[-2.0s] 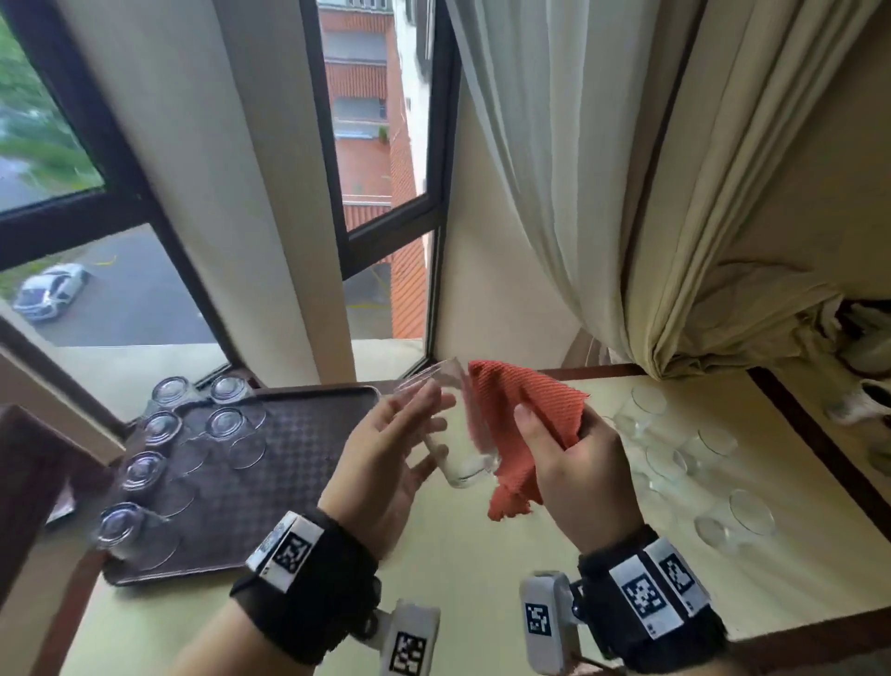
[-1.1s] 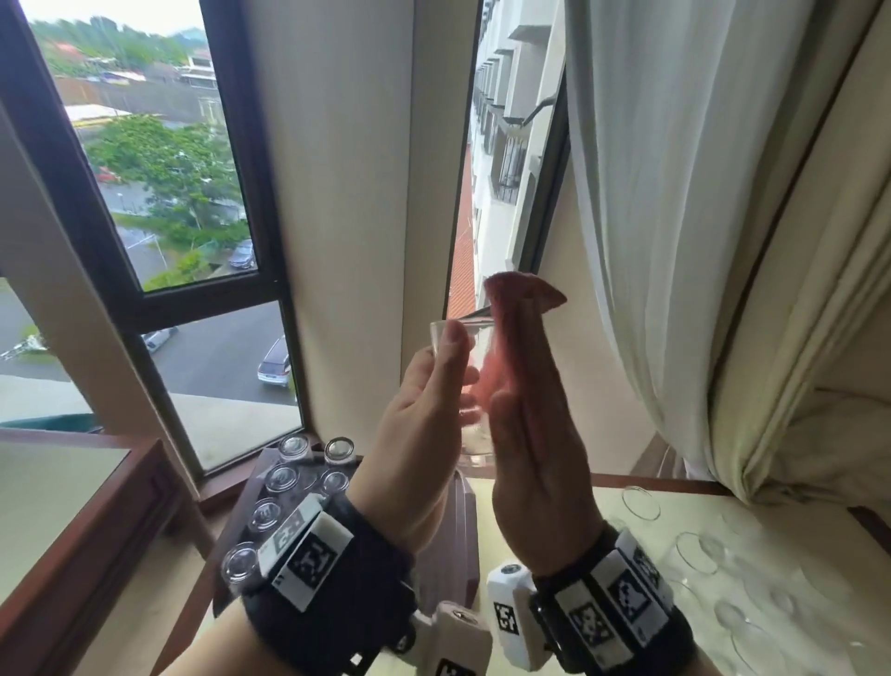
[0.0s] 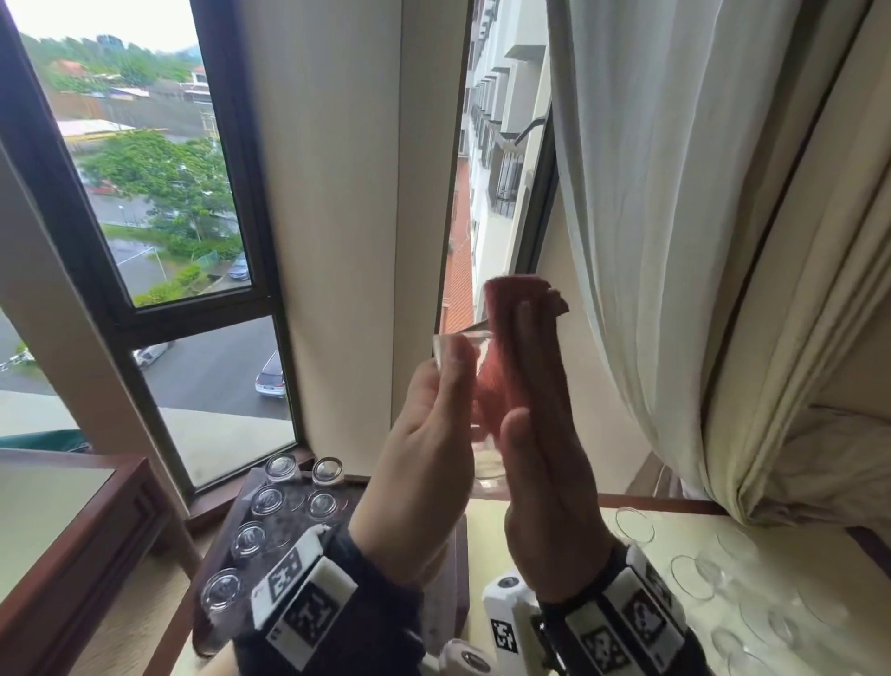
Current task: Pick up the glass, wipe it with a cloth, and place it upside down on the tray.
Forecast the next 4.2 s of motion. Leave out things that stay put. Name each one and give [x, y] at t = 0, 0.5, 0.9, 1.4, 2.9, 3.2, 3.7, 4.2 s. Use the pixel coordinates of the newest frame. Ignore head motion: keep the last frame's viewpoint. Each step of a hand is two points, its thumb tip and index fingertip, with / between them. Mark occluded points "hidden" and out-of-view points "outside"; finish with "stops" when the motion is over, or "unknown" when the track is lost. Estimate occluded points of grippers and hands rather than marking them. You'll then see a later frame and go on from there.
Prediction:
clear drinking glass: [473, 407] [498, 421] [468, 371] [457, 355] [484, 375] [453, 340] [434, 318] [499, 376]
red cloth: [512, 351] [548, 372] [488, 410] [481, 428] [525, 344] [478, 433] [473, 389] [551, 317]
left hand: [457, 347]/[503, 365] [525, 377]/[526, 397] [440, 317]/[489, 355] [424, 310]/[477, 323] [471, 333]/[501, 341] [434, 295]/[467, 315] [437, 260]/[448, 299] [490, 333]/[521, 365]
right hand: [519, 402]/[518, 318] [543, 396]/[534, 327] [513, 436]/[506, 363] [512, 451]/[494, 370] [528, 397]/[472, 364] [515, 450]/[466, 390] [490, 438]/[466, 361] [543, 342]/[490, 317]

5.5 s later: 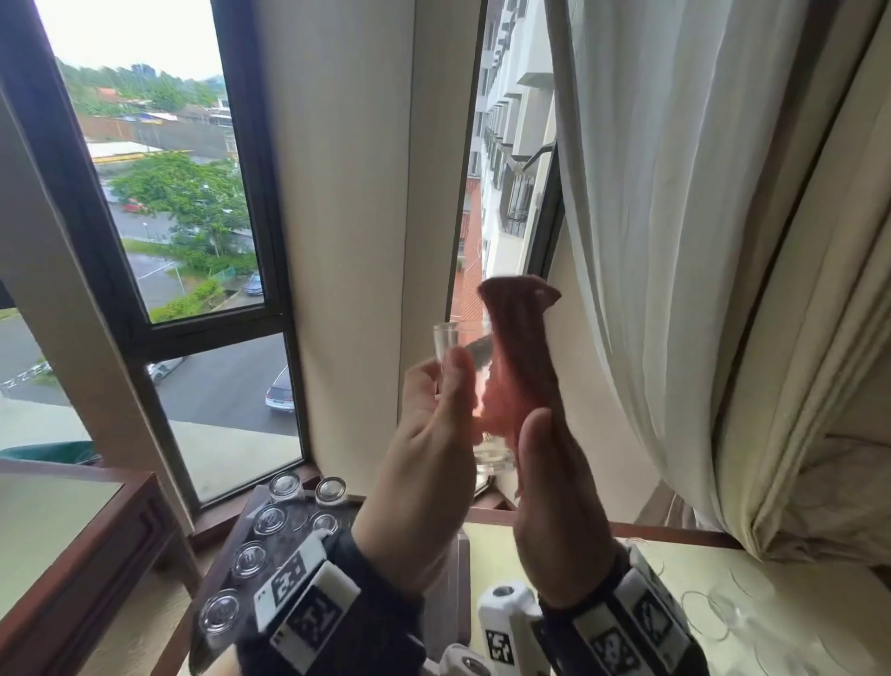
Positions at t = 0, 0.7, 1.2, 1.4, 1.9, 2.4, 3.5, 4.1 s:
clear drinking glass: [475, 394] [502, 412] [503, 406] [454, 390] [492, 410] [486, 399] [433, 349] [421, 346]
red cloth: [515, 355] [549, 361] [544, 376] [486, 368] [536, 366] [509, 430] [466, 374] [444, 377]
left hand: [456, 356]/[494, 364] [479, 370]/[528, 393] [489, 378]/[508, 368] [452, 348]/[481, 361] [470, 374]/[506, 371] [530, 399]/[472, 393] [414, 318]/[444, 336] [397, 305]/[436, 323]
right hand: [510, 412]/[476, 361] [540, 436]/[479, 388] [557, 400]/[519, 368] [503, 442]/[468, 367] [536, 425]/[481, 378] [533, 444]/[489, 384] [480, 443]/[444, 377] [472, 444]/[431, 383]

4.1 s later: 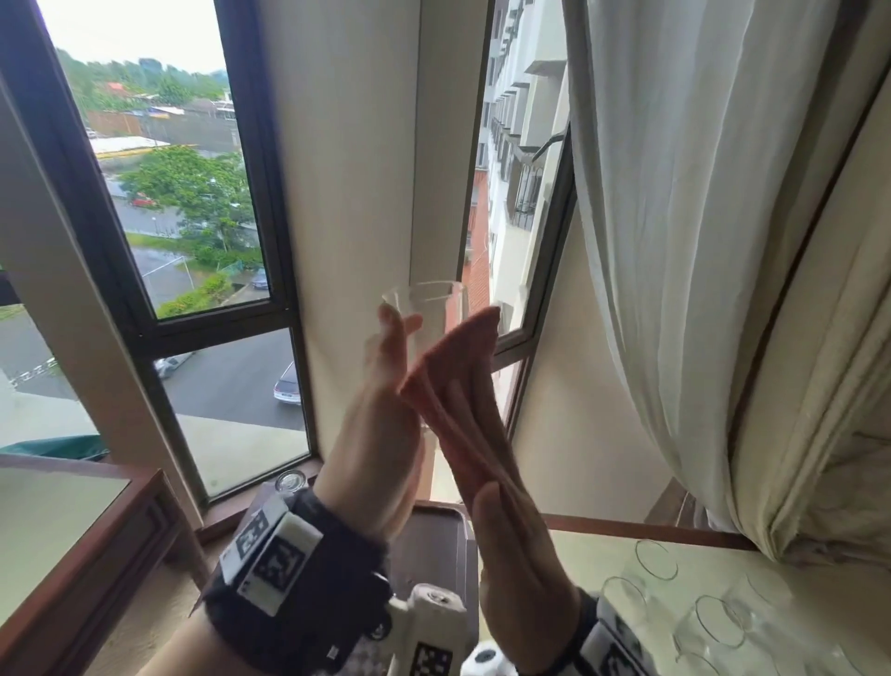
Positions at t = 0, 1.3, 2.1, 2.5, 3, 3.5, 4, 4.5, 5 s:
clear drinking glass: [429, 348] [440, 380] [428, 352] [492, 365] [480, 394] [474, 394] [474, 398] [481, 410] [489, 407]
red cloth: [454, 383] [474, 364] [455, 442] [489, 467] [560, 382] [552, 392] [552, 392] [554, 390] [557, 374]
left hand: [403, 305]/[444, 323] [429, 339]/[467, 349] [457, 317]/[493, 332] [537, 416]/[484, 320] [489, 452]/[438, 359] [485, 453]/[425, 368] [475, 452]/[428, 376] [487, 466]/[435, 380] [498, 465]/[440, 383]
right hand: [484, 457]/[439, 389] [489, 441]/[452, 371] [473, 492]/[440, 408] [490, 475]/[499, 417] [529, 404]/[526, 366] [562, 428]/[539, 348] [565, 414]/[520, 380] [566, 418]/[527, 397] [596, 377]/[538, 393]

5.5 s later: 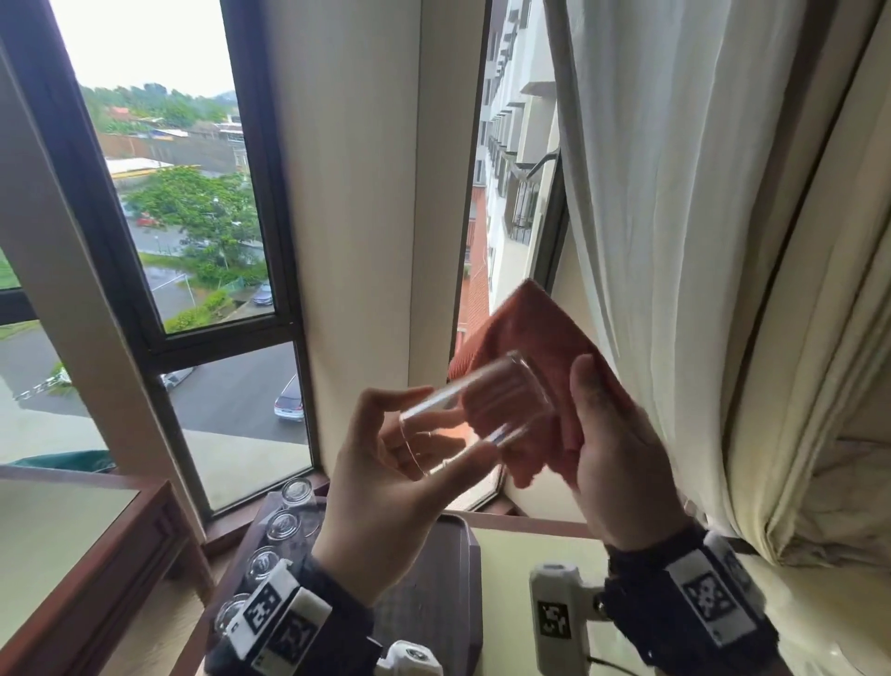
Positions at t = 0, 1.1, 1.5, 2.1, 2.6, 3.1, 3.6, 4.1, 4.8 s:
clear drinking glass: [477, 414] [468, 371] [455, 384] [477, 389] [474, 409] [485, 437] [489, 401] [492, 402] [504, 413]
red cloth: [532, 374] [525, 412] [500, 442] [507, 430] [498, 436] [486, 460] [490, 425] [492, 423] [513, 445]
left hand: [493, 462]/[434, 408] [495, 399]/[492, 388] [455, 378]/[481, 385] [474, 386]/[495, 405] [475, 407]/[495, 426] [491, 460]/[504, 448] [507, 420]/[513, 425] [513, 417]/[513, 426] [496, 450]/[511, 429]
right hand: [581, 371]/[530, 376] [483, 478]/[479, 421] [482, 494]/[478, 444] [491, 471]/[496, 431] [482, 496]/[467, 466] [476, 549]/[447, 480] [469, 483]/[467, 447] [469, 483]/[459, 455] [525, 427]/[499, 434]

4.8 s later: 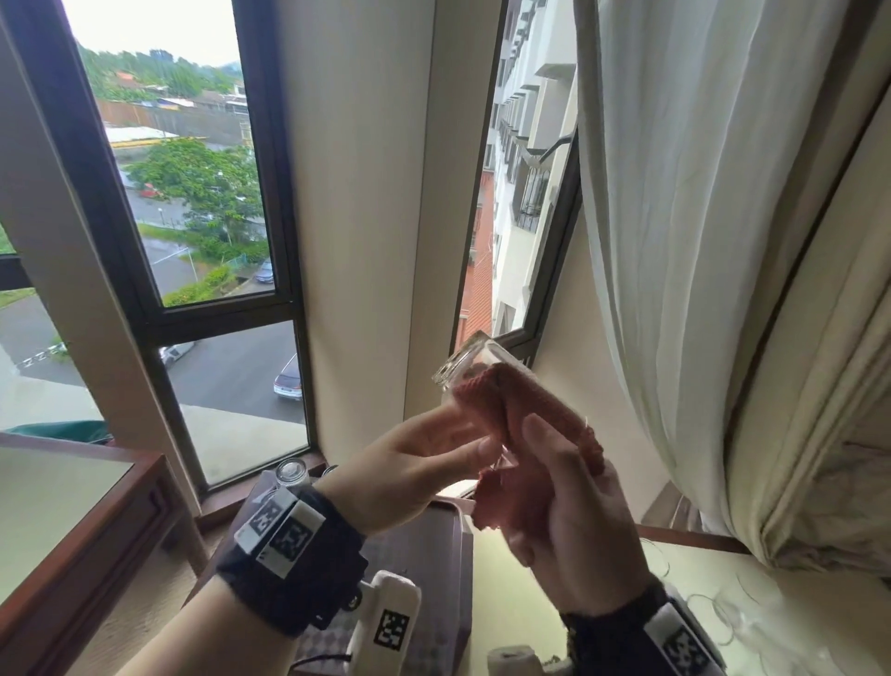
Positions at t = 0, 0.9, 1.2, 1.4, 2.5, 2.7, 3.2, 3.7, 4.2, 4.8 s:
clear drinking glass: [507, 406] [509, 425] [512, 422] [512, 436] [491, 406] [466, 406] [455, 417] [417, 443] [372, 453] [291, 529]
red cloth: [515, 439] [505, 465] [511, 446] [510, 476] [514, 452] [490, 450] [459, 464] [411, 483] [351, 491] [397, 577]
left hand: [496, 443]/[513, 421] [501, 404]/[513, 401] [511, 401]/[513, 422] [498, 411]/[510, 411] [440, 351]/[501, 403] [491, 372]/[490, 410] [472, 405]/[466, 418] [416, 417]/[428, 431] [346, 437]/[384, 435] [313, 530]/[294, 511]
right hand: [528, 422]/[501, 428] [450, 501]/[461, 482] [477, 494]/[485, 473] [460, 504]/[466, 480] [484, 473]/[491, 466] [456, 497]/[449, 443] [406, 501]/[418, 489] [357, 523]/[363, 497] [304, 522]/[307, 460] [384, 593]/[383, 570]

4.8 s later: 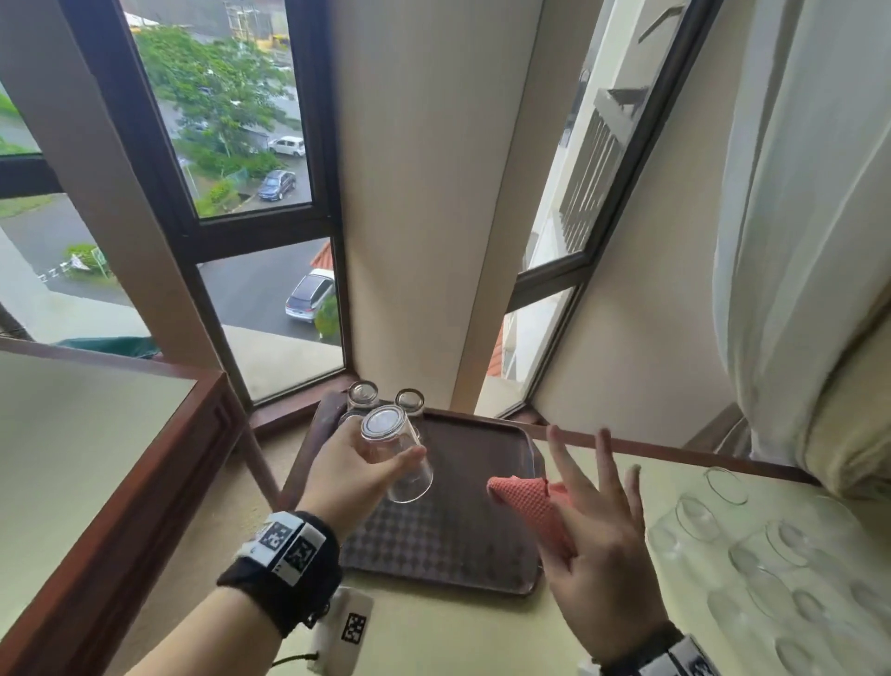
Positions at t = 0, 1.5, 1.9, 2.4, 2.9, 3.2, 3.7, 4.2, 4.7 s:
clear drinking glass: [397, 453] [407, 478] stops
red cloth: [533, 507] [620, 599] [766, 622] outside outside [873, 480] [697, 362] [753, 339] [848, 307]
clear drinking glass: [684, 528] [684, 528] [684, 528] [685, 528] [716, 504] [690, 451] [651, 343] [674, 346] [714, 362]
left hand: [422, 456]/[397, 436] [436, 489]/[386, 460] [611, 530]/[566, 475] [712, 554]/[677, 488] [742, 498]/[674, 465] [695, 411]/[701, 424] [690, 278]/[655, 298] [701, 280]/[689, 305] [746, 287]/[721, 305]
right hand: [521, 522]/[515, 500] [629, 621]/[615, 598] [769, 635]/[759, 616] outside [888, 627]/outside [847, 478]/[877, 495] [680, 423]/[702, 353] [744, 371]/[758, 288] [856, 323]/[793, 241]

